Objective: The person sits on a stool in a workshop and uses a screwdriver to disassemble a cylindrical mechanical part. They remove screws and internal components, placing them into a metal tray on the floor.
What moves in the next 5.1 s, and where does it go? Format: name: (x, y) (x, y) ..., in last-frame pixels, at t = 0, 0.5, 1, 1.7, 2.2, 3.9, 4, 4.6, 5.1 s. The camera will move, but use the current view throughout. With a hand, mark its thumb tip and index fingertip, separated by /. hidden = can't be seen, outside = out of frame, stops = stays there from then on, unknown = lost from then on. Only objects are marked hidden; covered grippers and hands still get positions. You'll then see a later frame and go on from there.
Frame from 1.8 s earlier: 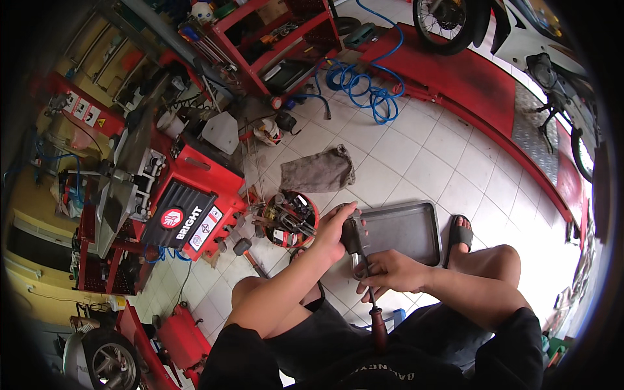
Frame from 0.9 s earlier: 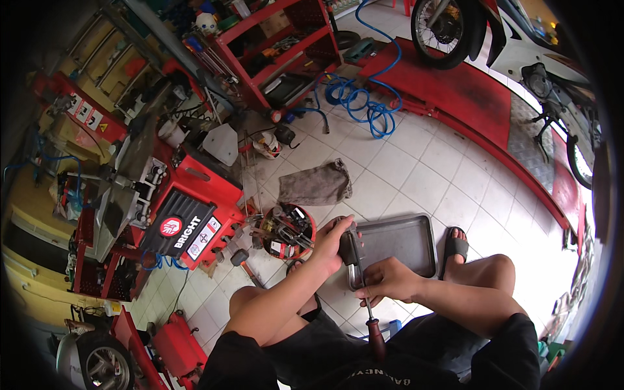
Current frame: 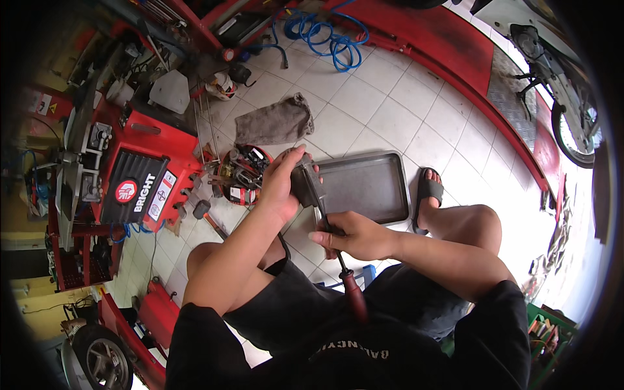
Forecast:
dark cylindrical starter motor: (306, 182) (305, 181) (304, 180) (303, 180) (300, 179) hidden (293, 175) (301, 180) (298, 182)
long red-handled screwdriver: (340, 259) (343, 252) (349, 247) (349, 243) (352, 238) (352, 222) (351, 222) (339, 246) (326, 259)
right hand: (316, 243)/(318, 240) (325, 241)/(323, 234) (327, 239)/(329, 231) (327, 233)/(327, 232) (326, 232)/(345, 227) (330, 209)/(335, 221) (330, 208)/(333, 222) (322, 240)/(332, 238) (317, 240)/(314, 237)

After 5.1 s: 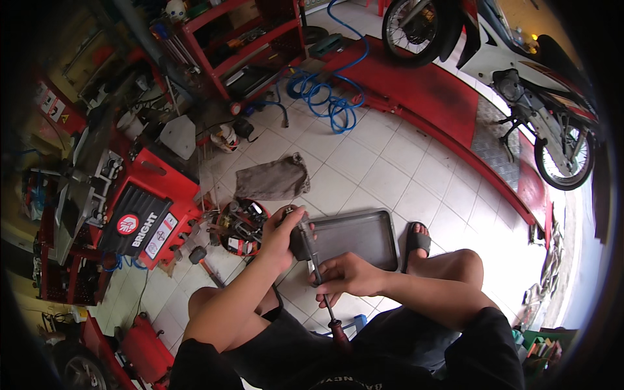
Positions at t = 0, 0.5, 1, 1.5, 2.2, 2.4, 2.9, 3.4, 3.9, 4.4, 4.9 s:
dark cylindrical starter motor: (301, 238) (296, 247) (290, 239) (288, 238) (299, 238) (298, 238) (291, 233) (281, 229) (272, 222) stops
long red-handled screwdriver: (327, 304) (309, 310) (324, 305) (338, 296) (342, 286) (341, 284) (375, 234) (364, 265) (356, 253) stops
left hand: (301, 209)/(300, 211) (294, 219)/(296, 222) (285, 210)/(292, 215) (281, 209)/(288, 215) (293, 206)/(295, 209) (293, 205)/(296, 211) (283, 203)/(284, 206) (271, 197)/(273, 202) (256, 190)/(263, 194) (251, 188)/(256, 193) (259, 188)/(264, 191)
right hand: (318, 288)/(315, 286) (307, 291)/(300, 289) (313, 282)/(301, 275) (315, 279)/(311, 270) (324, 277)/(320, 270) (325, 277)/(321, 271) (364, 202)/(358, 203) (350, 268)/(357, 275) (353, 257)/(358, 263) (349, 255)/(352, 266) (353, 255)/(357, 267)

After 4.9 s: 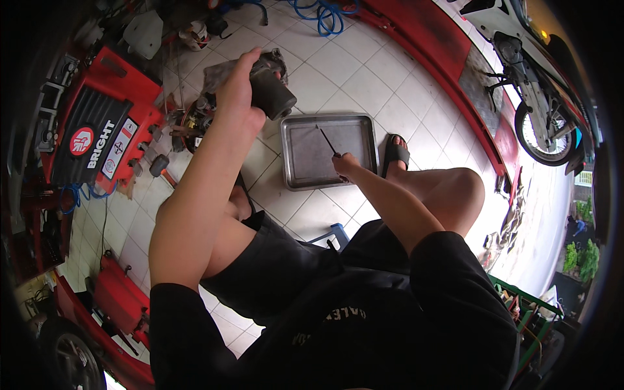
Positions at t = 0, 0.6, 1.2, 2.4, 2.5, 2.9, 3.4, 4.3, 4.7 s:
dark cylindrical starter motor: (270, 93) (272, 92) (270, 92) (270, 94) (268, 94) (237, 79) (251, 77) (252, 81) (251, 83)
long red-handled screwdriver: (337, 156) (333, 153) (326, 163) (335, 147) (345, 117) (324, 108) (325, 130) (320, 135) (318, 128)
left hand: (260, 51)/(262, 59) (260, 49)/(262, 55) (258, 49)/(261, 59) (262, 52)/(261, 62) (258, 51)/(259, 62) (207, 45)/(234, 51) (218, 53)/(243, 51) (221, 59)/(242, 60) (219, 62)/(240, 60)
right hand: (333, 156)/(337, 170) (331, 156)/(333, 166) (322, 167)/(329, 179) (336, 153)/(340, 162) (345, 127)/(342, 133) (344, 124)/(323, 119) (352, 156)/(337, 146) (342, 161)/(330, 144) (350, 157)/(338, 132)

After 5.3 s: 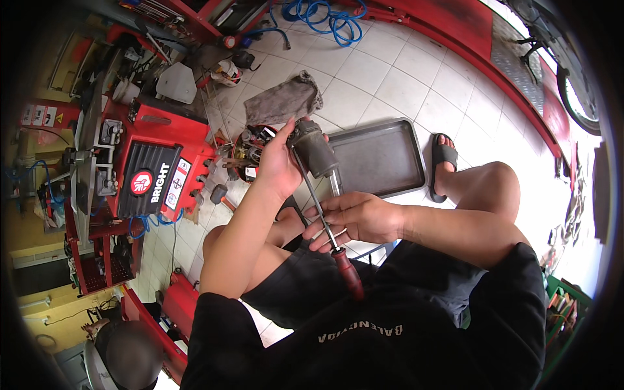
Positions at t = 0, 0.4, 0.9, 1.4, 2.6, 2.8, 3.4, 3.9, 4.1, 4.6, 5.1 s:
dark cylindrical starter motor: (313, 148) (315, 148) (315, 149) (325, 172) (288, 143) (295, 141) (320, 156) (326, 168) stops
long red-handled screwdriver: (327, 228) (343, 218) (344, 215) (342, 244) (342, 182) (341, 209) (344, 230) stops
left hand: (288, 119)/(306, 120) (290, 119)/(307, 119) (290, 119)/(305, 119) (300, 140)/(316, 142) (256, 124)/(272, 120) (265, 122)/(283, 119) (295, 128)/(311, 128) (302, 137)/(318, 137) stops
right hand: (329, 216)/(309, 219) (337, 213)/(328, 215) (340, 210)/(332, 213) (339, 243)/(331, 245) (370, 209)/(358, 186) (345, 212)/(336, 218) (335, 246)/(356, 239) (343, 248)/(347, 245) (335, 251)/(333, 241) (340, 246)/(338, 235) (336, 241)/(338, 233)

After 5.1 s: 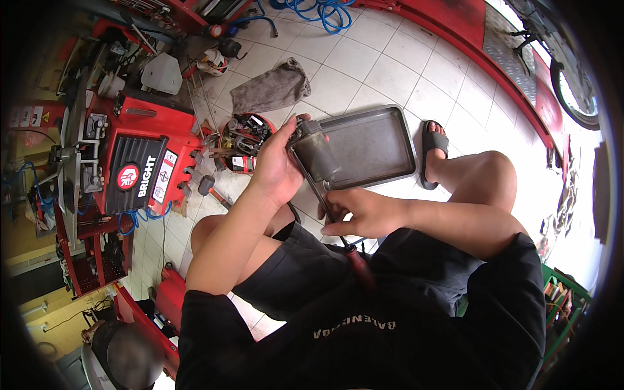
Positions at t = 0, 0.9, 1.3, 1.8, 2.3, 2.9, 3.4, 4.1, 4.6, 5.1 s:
dark cylindrical starter motor: (316, 151) (319, 153) (317, 153) (315, 153) (315, 152) (312, 149) (301, 135) (280, 114) (260, 116) (249, 121)
long red-handled screwdriver: (334, 222) (337, 226) (337, 227) (336, 226) (335, 228) (339, 227) (345, 222) (366, 181) (349, 192) (346, 189)
right hand: (327, 229)/(329, 221) (326, 234)/(322, 223) (328, 238)/(325, 226) (329, 243)/(330, 231) (330, 245)/(329, 232) (332, 234)/(321, 222) (336, 226)/(323, 213) (350, 174)/(351, 176) (341, 185)/(341, 186) (338, 183)/(337, 185)

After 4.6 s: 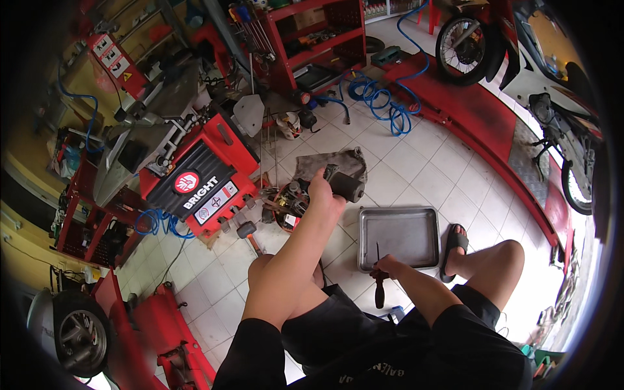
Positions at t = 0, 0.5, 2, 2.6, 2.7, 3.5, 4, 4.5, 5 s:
long red-handled screwdriver: (378, 273) (376, 270) (377, 282) (374, 283) (375, 284) (417, 210) (403, 215) (410, 220) (412, 220)
left hand: (320, 166)/(332, 165) (314, 166)/(328, 163) (314, 171)/(329, 168) (316, 169)/(330, 167) (315, 168)/(329, 166) (322, 148)/(331, 157) (327, 150)/(340, 154) (336, 150)/(357, 147) (335, 149)/(357, 146)
right hand: (372, 266)/(372, 267) (370, 264)/(369, 265) (373, 276)/(371, 277) (367, 273)/(365, 277) (368, 273)/(366, 277) (410, 219)/(408, 218) (410, 220)/(396, 222) (418, 223)/(401, 225) (420, 223)/(403, 224)

